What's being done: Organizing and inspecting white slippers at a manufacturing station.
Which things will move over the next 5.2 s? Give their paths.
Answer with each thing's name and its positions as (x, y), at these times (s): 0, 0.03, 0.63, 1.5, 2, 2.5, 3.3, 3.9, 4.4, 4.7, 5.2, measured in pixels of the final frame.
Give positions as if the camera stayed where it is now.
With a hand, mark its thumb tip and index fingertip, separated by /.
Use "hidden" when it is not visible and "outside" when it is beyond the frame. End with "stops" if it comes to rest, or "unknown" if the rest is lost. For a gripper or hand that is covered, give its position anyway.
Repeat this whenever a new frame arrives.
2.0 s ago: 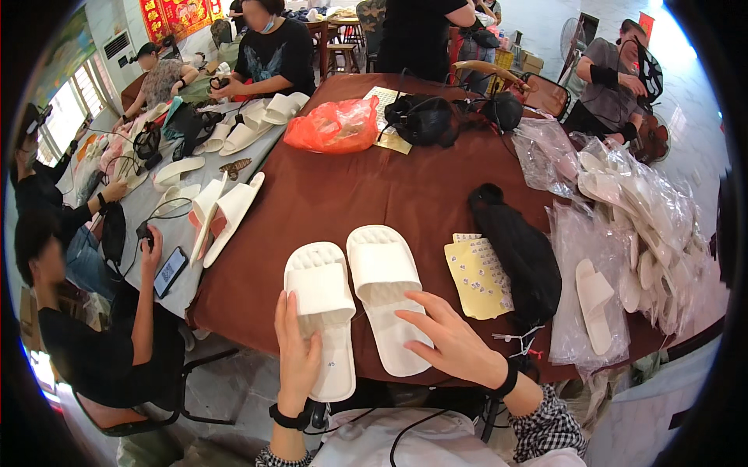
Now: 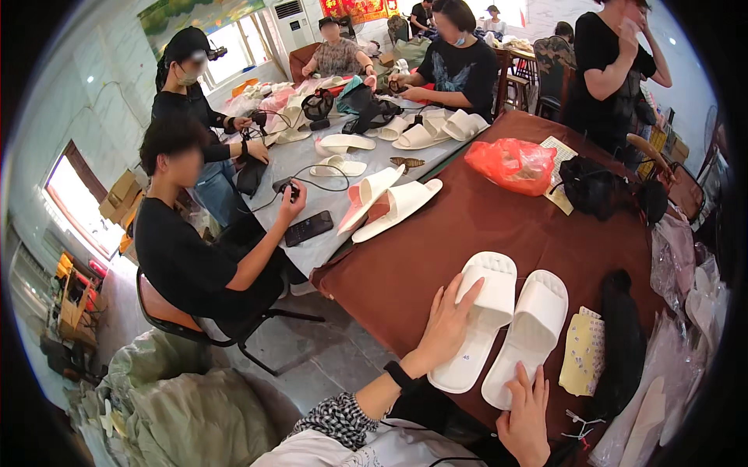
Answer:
left hand: (463, 315)/(478, 280) (463, 315)/(476, 280) (325, 288)/(330, 274) (318, 215)/(304, 207) (291, 188)/(301, 177) (225, 261)/(233, 252) (226, 308)/(232, 304) (189, 318)/(191, 311) (182, 312)/(184, 304) (196, 316)/(200, 307) (400, 406)/(414, 401)
right hand: (509, 413)/(512, 385) (510, 413)/(512, 385) (457, 431)/(452, 394) (371, 314)/(360, 267) (331, 296)/(324, 258) (408, 320)/(418, 323) outside outside/(552, 466) (500, 459)/(520, 448) outside (527, 466)/(524, 458)

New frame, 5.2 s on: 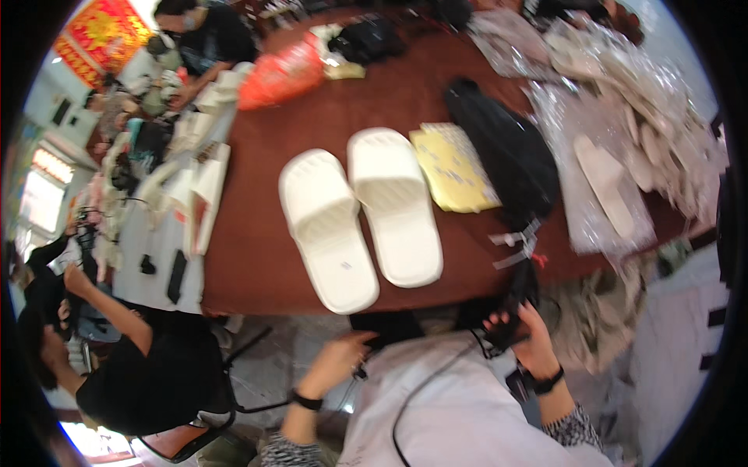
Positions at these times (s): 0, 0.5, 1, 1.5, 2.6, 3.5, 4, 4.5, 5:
left hand: (365, 351)/(372, 336) (386, 330)/(394, 305) (345, 360)/(362, 342) (350, 356)/(360, 334) (350, 365)/(353, 345) (355, 313)/(338, 261) (354, 301)/(327, 252) (320, 248)/(310, 226) (300, 242)/(300, 237)
right hand: (522, 307)/(512, 302) (509, 309)/(503, 305) (509, 336)/(519, 336) (578, 309)/(566, 288) (547, 153)/(538, 139) (494, 171)/(490, 146) (510, 178)/(500, 155) (574, 218)/(565, 205) (555, 236)/(558, 232)

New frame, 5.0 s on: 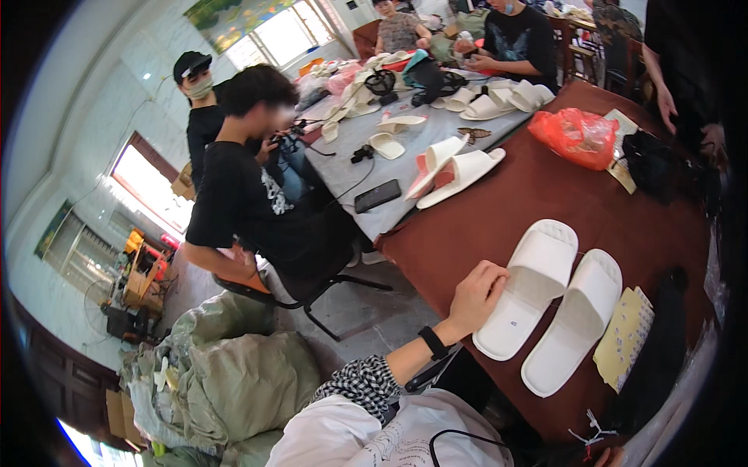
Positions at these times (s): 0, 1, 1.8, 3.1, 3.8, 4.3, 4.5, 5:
left hand: (501, 278)/(504, 274) (504, 281)/(506, 277) (504, 282)/(506, 279) (463, 289)/(473, 280) (470, 267)/(474, 259) (464, 265)/(468, 258) (453, 264)/(457, 256) (452, 265)/(459, 256)
right hand: (611, 448)/(614, 448) (620, 437)/(624, 438) (621, 438)/(623, 441) (623, 438)/(628, 439) (609, 440)/(610, 441) (607, 442)/(608, 443) (598, 448)/(600, 447) (598, 445)/(602, 445)

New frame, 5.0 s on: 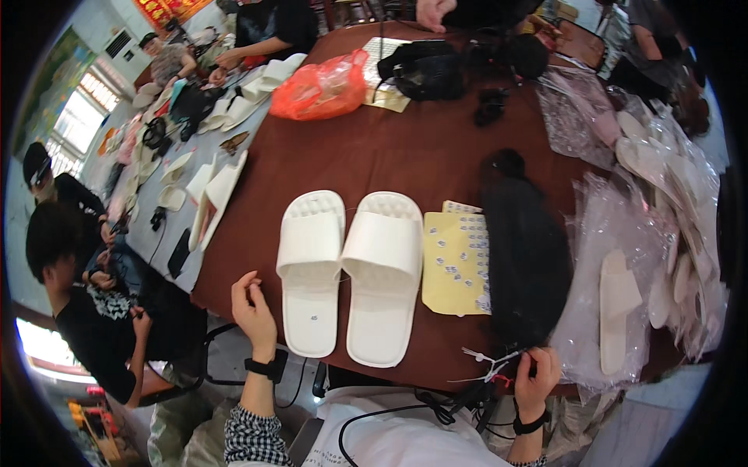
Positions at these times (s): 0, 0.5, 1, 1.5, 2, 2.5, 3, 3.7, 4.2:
left hand: (253, 286)/(255, 275) (259, 286)/(260, 275) (264, 285)/(265, 272) (267, 280)/(266, 266) (384, 68)/(381, 59) (338, 135)/(338, 129) (265, 290)/(265, 277) (277, 277)/(275, 265) (278, 275)/(278, 262)
right hand: (525, 355)/(530, 355) (526, 369)/(528, 368) (462, 377)/(464, 368) (533, 338)/(558, 303) (552, 359)/(564, 339) (551, 354)/(563, 337) (551, 351)/(563, 330) (556, 340)/(566, 324) (535, 361)/(542, 344)

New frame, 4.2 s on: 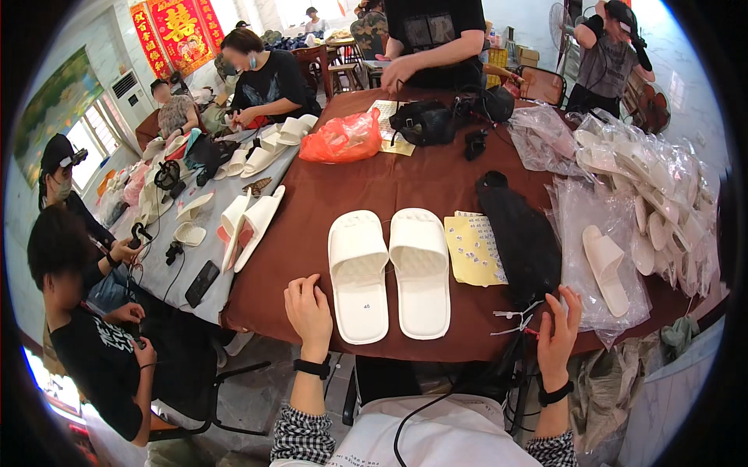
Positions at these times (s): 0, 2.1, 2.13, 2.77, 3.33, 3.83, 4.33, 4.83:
left hand: (316, 289)/(315, 277) (338, 283)/(335, 274) (338, 283)/(334, 275) (327, 283)/(325, 272) (305, 278)/(304, 272) (297, 288)/(297, 280) stops
right hand: (550, 316)/(551, 297) (448, 358)/(436, 333) (450, 356)/(437, 332) (467, 263)/(438, 229) (298, 20)/(306, 25) (371, 121)/(370, 122) (349, 141)/(353, 136) (313, 111)/(315, 115)

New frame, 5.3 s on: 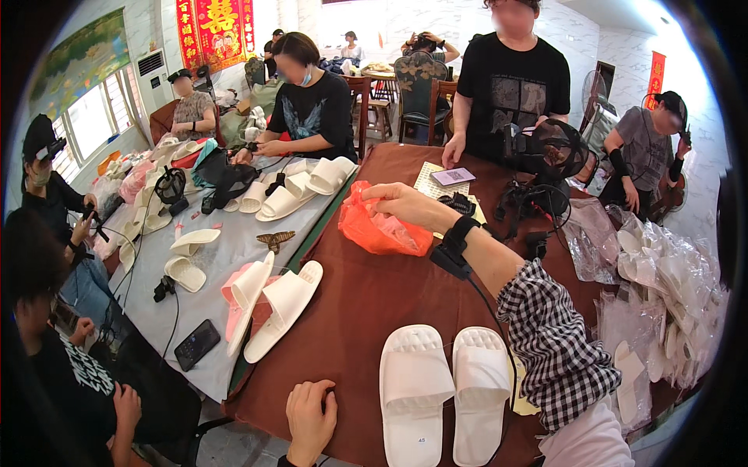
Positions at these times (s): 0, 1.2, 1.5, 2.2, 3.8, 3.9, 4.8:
red plastic bag: (383, 223) (382, 238) (389, 278) (385, 264) (391, 276) stops
small clear plastic bag: hidden hidden (404, 290) (396, 254) (411, 254) (412, 252) (394, 256)
left hand: (332, 396)/(331, 386) (338, 384)/(336, 374) (367, 318)/(376, 301) (360, 267)/(362, 261) (403, 255)/(401, 231) (405, 256)/(403, 233) (390, 233)/(389, 229)
right hand: (379, 211)/(358, 204) (387, 159)/(373, 150) (385, 237)/(382, 237) (408, 249)/(412, 242) (416, 223)/(409, 227) (416, 227)/(411, 230) (405, 236)/(412, 231)

